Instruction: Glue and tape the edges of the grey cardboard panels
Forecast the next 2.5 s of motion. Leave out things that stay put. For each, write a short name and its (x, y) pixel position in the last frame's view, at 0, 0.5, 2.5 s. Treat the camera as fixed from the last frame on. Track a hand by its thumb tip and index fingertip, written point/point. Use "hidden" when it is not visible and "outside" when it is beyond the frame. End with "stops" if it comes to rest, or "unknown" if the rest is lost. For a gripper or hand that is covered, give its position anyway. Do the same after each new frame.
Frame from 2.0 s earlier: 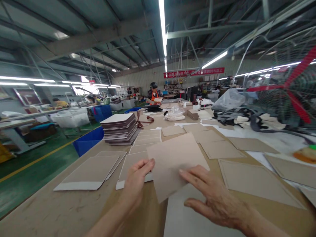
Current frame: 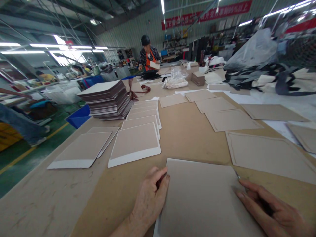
grey cardboard panel: (200, 201) (203, 195) (199, 199)
left hand: (168, 176)/(172, 175) (168, 175)/(171, 172) (168, 176)/(168, 166)

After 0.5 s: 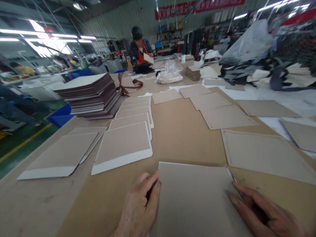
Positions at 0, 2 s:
grey cardboard panel: (197, 203) (193, 209)
white backing board: (196, 201) (192, 210)
left hand: (159, 183)/(162, 179) (158, 184)/(159, 172)

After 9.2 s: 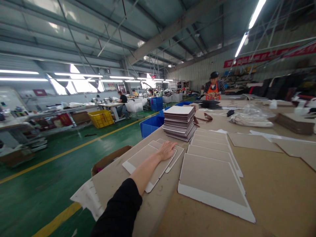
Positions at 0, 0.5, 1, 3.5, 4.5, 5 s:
grey cardboard panel: (147, 163) (145, 162) (152, 160) stops
grey cardboard panel: (253, 142) (253, 142) (253, 142) (309, 213) outside (314, 207)
white backing board: (143, 167) (141, 166) hidden hidden (141, 160) (141, 160)
left hand: (172, 151)/(177, 145) (174, 151)/(178, 148) (186, 159)/(190, 159) (292, 227)/(286, 214) (266, 204)/(259, 194) unknown

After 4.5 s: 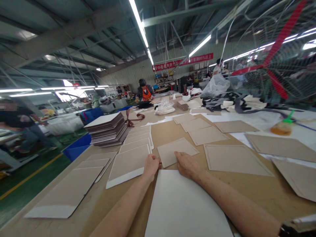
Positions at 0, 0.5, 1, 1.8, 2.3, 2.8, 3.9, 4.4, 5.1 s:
grey cardboard panel: (177, 151) (175, 147) (183, 134) (187, 184) (187, 199) (184, 206) (180, 186) stops
right hand: (181, 162)/(176, 153) (174, 161)/(177, 158) (198, 140)/(197, 150) (238, 177)/(226, 164) (220, 185)/(216, 172) (224, 209)/(220, 194) (215, 193)/(213, 184) unknown

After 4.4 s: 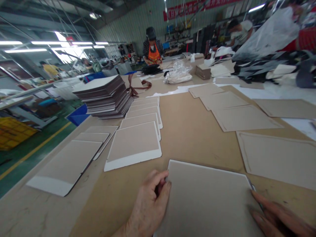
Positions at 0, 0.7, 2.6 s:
grey cardboard panel: (207, 205) (203, 208) (198, 180)
white backing board: (207, 204) (207, 204) (206, 197)

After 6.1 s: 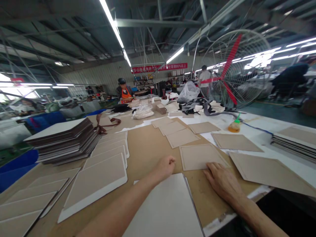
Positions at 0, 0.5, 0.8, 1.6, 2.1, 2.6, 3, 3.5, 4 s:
grey cardboard panel: (202, 157) (204, 156) (204, 154) (207, 152) (183, 167) (175, 195) (164, 217) (161, 213) (161, 205)
right hand: (207, 170)/(206, 167) (210, 171)/(208, 173) (206, 173)/(206, 169) (216, 173)/(215, 175) (213, 181)/(204, 182) (203, 175)/(201, 166) (197, 204)/(196, 186) (190, 198)/(188, 187) (188, 195)/(188, 186)

